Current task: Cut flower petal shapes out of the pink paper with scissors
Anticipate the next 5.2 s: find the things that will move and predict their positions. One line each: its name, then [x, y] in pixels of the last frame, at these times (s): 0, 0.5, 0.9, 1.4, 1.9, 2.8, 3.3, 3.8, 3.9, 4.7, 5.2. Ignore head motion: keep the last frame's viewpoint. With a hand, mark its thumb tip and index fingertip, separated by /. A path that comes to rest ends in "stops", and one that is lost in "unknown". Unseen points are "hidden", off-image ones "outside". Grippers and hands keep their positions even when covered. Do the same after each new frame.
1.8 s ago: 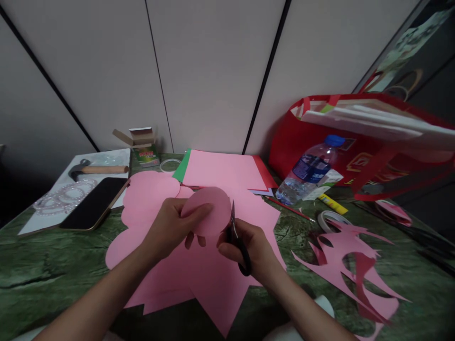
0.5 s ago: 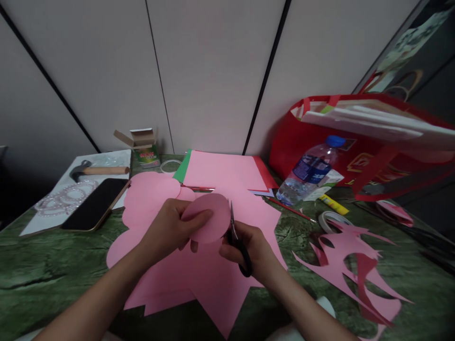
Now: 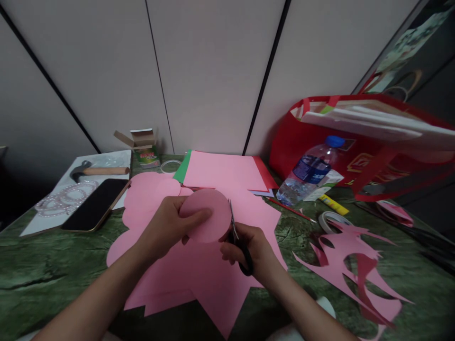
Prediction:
pink paper circle: [206, 215] [215, 210] [212, 209] [211, 211] [210, 210] [208, 212] [208, 213] [209, 215] [211, 218] [205, 211] [207, 216]
black-handled scissors: [236, 236] [243, 232] [242, 231] [240, 234] [239, 234] [237, 235] [237, 236] [250, 226] [254, 223] [237, 236] [236, 238]
left hand: [212, 211]/[201, 223] [209, 209]/[199, 221] [209, 209]/[201, 218] [209, 211]/[200, 220] [210, 205]/[204, 213] [205, 207]/[202, 216] [206, 207]/[204, 215] [207, 208]/[203, 216] [210, 212]/[204, 219] [207, 203]/[203, 211] [210, 207]/[205, 213]
right hand: [219, 245]/[222, 244] [227, 233]/[234, 240] [224, 237]/[231, 237] [220, 244]/[231, 242] [221, 242]/[228, 239] [219, 249]/[227, 243] [219, 250]/[229, 245] [231, 228]/[235, 226] [237, 222]/[240, 219] [218, 246]/[224, 239] [217, 249]/[226, 244]

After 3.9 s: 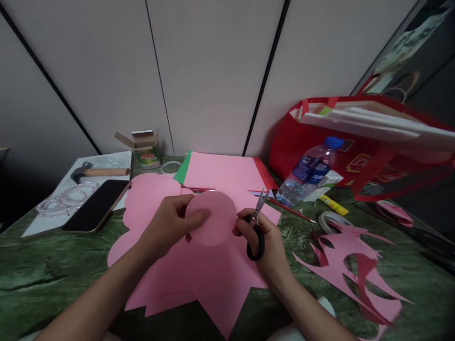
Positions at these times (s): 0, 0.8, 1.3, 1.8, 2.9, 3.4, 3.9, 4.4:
black-handled scissors: [254, 224] [237, 236] [237, 238] stops
left hand: [210, 212]/[204, 219] [208, 203]/[204, 211] [211, 208]/[205, 213] [208, 204]/[205, 211] [210, 209]/[203, 216] stops
right hand: [237, 222]/[240, 219] [218, 246]/[225, 239] [217, 249]/[227, 244] [217, 249]/[224, 246] [217, 256]/[228, 248] [216, 254]/[226, 247] [216, 253]/[225, 247] [216, 259]/[225, 247]

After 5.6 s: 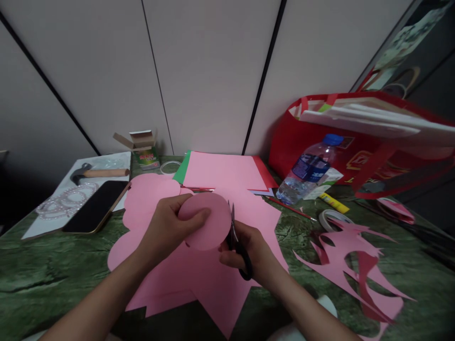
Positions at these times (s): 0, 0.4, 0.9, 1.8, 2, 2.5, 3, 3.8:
pink paper circle: [205, 221] [205, 222] [204, 220] [203, 221] [202, 220] [202, 217] [202, 211] hidden
black-handled scissors: [235, 240] [236, 239] [236, 240] [235, 240] [234, 240] [234, 239] [235, 237] [250, 222]
left hand: [208, 211]/[197, 222] [209, 213]/[195, 224] [209, 210]/[202, 217] [208, 210]/[202, 216] [209, 208]/[202, 218] [209, 206]/[198, 218] [204, 201]/[197, 211] unknown
right hand: [214, 259]/[225, 248] [215, 260]/[225, 247] [214, 261]/[226, 247] [215, 260]/[225, 247] [215, 258]/[224, 247] [213, 256]/[223, 248] [219, 246]/[225, 246] [235, 218]/[241, 212]

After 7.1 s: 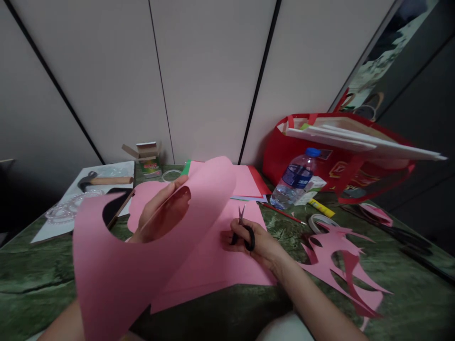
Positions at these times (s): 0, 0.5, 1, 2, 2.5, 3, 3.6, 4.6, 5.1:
black-handled scissors: [241, 229] [256, 221] [269, 215] [228, 249] [237, 241] [236, 241] [240, 240] stops
pink paper sheet with round cutouts: [167, 242] [202, 211] [222, 193] [194, 195] [200, 201] [204, 202] [206, 204] [198, 207] [198, 208]
right hand: [232, 223]/[234, 228] [243, 218]/[253, 214] [259, 207]/[268, 206] [209, 264]/[213, 248] [218, 252]/[223, 240] [218, 248]/[224, 244] [222, 247]/[225, 228] [230, 242]/[222, 223] [227, 241]/[225, 232]

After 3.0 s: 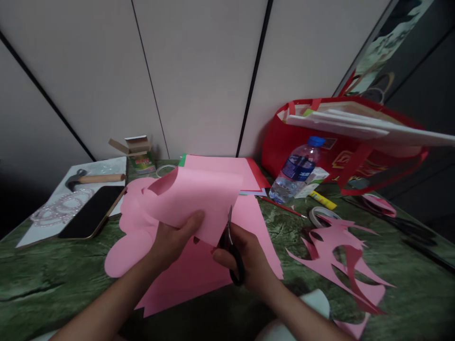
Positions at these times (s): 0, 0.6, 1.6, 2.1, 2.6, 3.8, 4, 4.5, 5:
black-handled scissors: [230, 243] [235, 243] [239, 243] [239, 244] [239, 244] [240, 241] stops
pink paper sheet with round cutouts: [196, 201] [198, 203] [189, 207] stops
left hand: [201, 211]/[195, 220] [207, 216]/[204, 227] [208, 223]/[201, 228] [210, 224]/[206, 232] [208, 222]/[206, 233] [208, 222]/[204, 229] [211, 222]/[206, 228] [210, 221]/[207, 225] [211, 222]/[208, 229]
right hand: [210, 254]/[218, 247] [214, 253]/[218, 229] [222, 250]/[215, 225] [219, 248]/[218, 235] [216, 252]/[220, 238] [218, 251]/[224, 236] [221, 253]/[222, 230] [222, 249]/[218, 224] [222, 248]/[219, 225]

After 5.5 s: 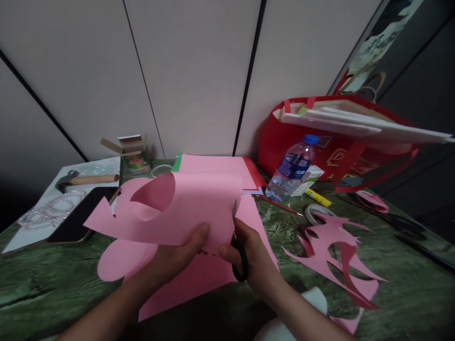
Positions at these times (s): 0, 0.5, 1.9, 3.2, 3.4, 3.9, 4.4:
left hand: [205, 223]/[202, 229] [205, 222]/[203, 235] [207, 224]/[202, 218] [206, 220]/[202, 216] stops
right hand: [216, 251]/[214, 226] [214, 251]/[215, 231] [213, 254]/[224, 237] [210, 253]/[225, 243] [210, 254]/[224, 243] [210, 253]/[220, 240] [211, 255]/[221, 227]

